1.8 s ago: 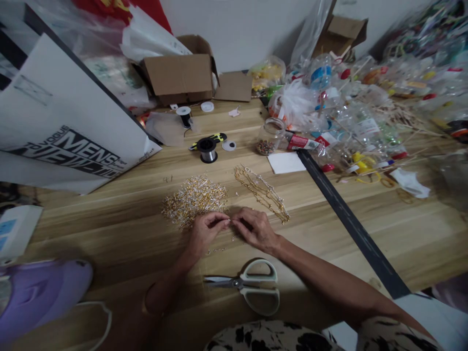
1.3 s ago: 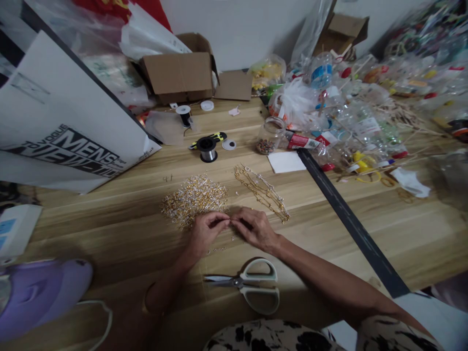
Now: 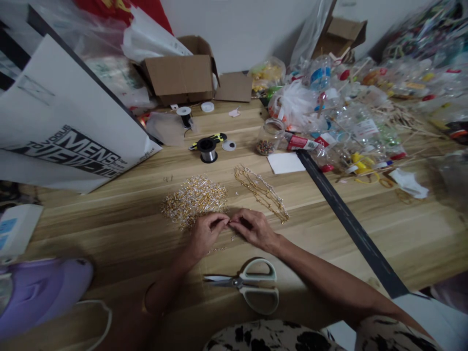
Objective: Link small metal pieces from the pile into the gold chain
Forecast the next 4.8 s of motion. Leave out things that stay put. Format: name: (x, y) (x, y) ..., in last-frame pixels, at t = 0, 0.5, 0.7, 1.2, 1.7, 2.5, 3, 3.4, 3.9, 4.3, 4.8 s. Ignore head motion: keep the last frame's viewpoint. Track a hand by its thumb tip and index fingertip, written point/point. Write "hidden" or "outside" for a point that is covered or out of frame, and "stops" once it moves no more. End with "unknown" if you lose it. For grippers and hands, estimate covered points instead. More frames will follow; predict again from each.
thin gold beaded chain: (230, 226) (229, 228) (230, 227) (230, 226) (230, 227) (229, 226) (225, 223) (223, 223) (222, 222) stops
left hand: (228, 221)/(230, 223) (227, 221)/(229, 223) (228, 222)/(231, 225) (227, 222)/(230, 224) (228, 224)/(230, 225) (225, 221)/(228, 224) (214, 211)/(214, 214) (202, 207)/(204, 207) (202, 207)/(202, 206) (191, 202)/(191, 202) (188, 200)/(188, 200)
right hand: (231, 225)/(233, 224) (230, 231)/(231, 215) (231, 229)/(229, 219) (232, 225)/(232, 224) stops

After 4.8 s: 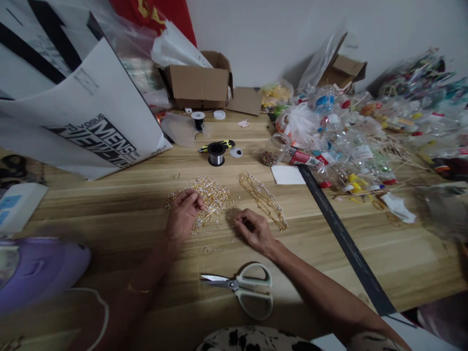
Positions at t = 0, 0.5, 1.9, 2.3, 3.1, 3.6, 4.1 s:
thin gold beaded chain: (226, 218) (225, 221) (231, 228) stops
left hand: (199, 196)/(198, 196) (210, 201)/(208, 203) (229, 222)/(232, 226) stops
right hand: (237, 223)/(237, 224) (236, 224)/(233, 225) (232, 233)/(233, 222) (236, 225)/(234, 228) stops

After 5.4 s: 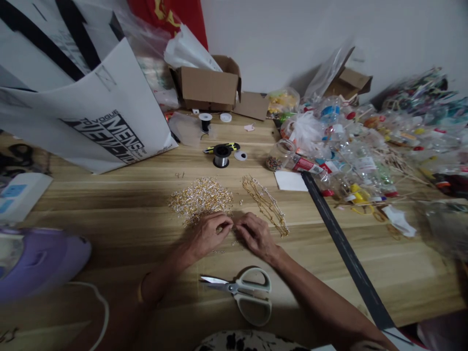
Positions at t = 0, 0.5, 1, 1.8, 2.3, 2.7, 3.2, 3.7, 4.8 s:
left hand: (229, 224)/(233, 228) (215, 206)/(217, 208) (207, 202)/(209, 203) (212, 218)/(212, 223) (215, 219)/(214, 223) (215, 220)/(215, 222) (210, 214)/(211, 220) (211, 218)/(208, 223) (211, 218)/(206, 224)

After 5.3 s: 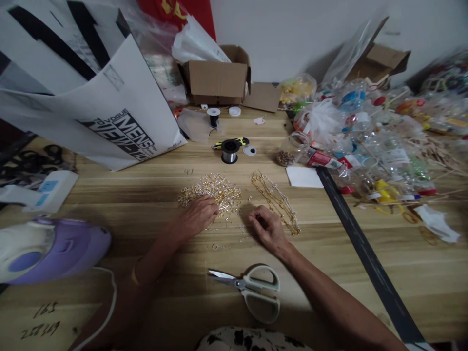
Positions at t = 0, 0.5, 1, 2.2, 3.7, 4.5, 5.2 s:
left hand: (217, 212)/(214, 219) (221, 212)/(220, 216) (236, 218)/(233, 219) (243, 222)/(239, 223) stops
right hand: (251, 218)/(251, 222) (251, 219)/(251, 222) (251, 221)/(250, 226) (249, 225)/(248, 230) (246, 226)/(246, 227) (247, 227)/(245, 226) (258, 220)/(255, 225)

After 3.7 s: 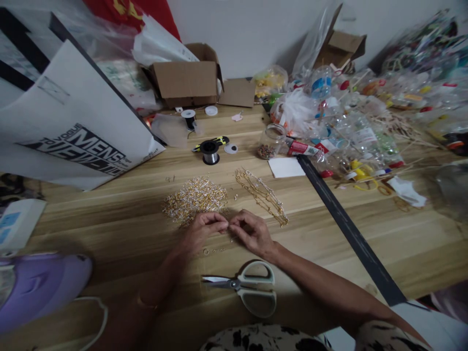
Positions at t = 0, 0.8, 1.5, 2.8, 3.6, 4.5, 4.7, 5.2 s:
left hand: (228, 226)/(226, 228) (229, 224)/(226, 229) (228, 223)/(225, 227) (224, 227)/(224, 229) (211, 216)/(212, 219) (207, 218)/(206, 224) stops
right hand: (232, 227)/(232, 228) (232, 228)/(231, 227) (242, 219)/(240, 224) (230, 230)/(229, 231) (233, 223)/(232, 228) stops

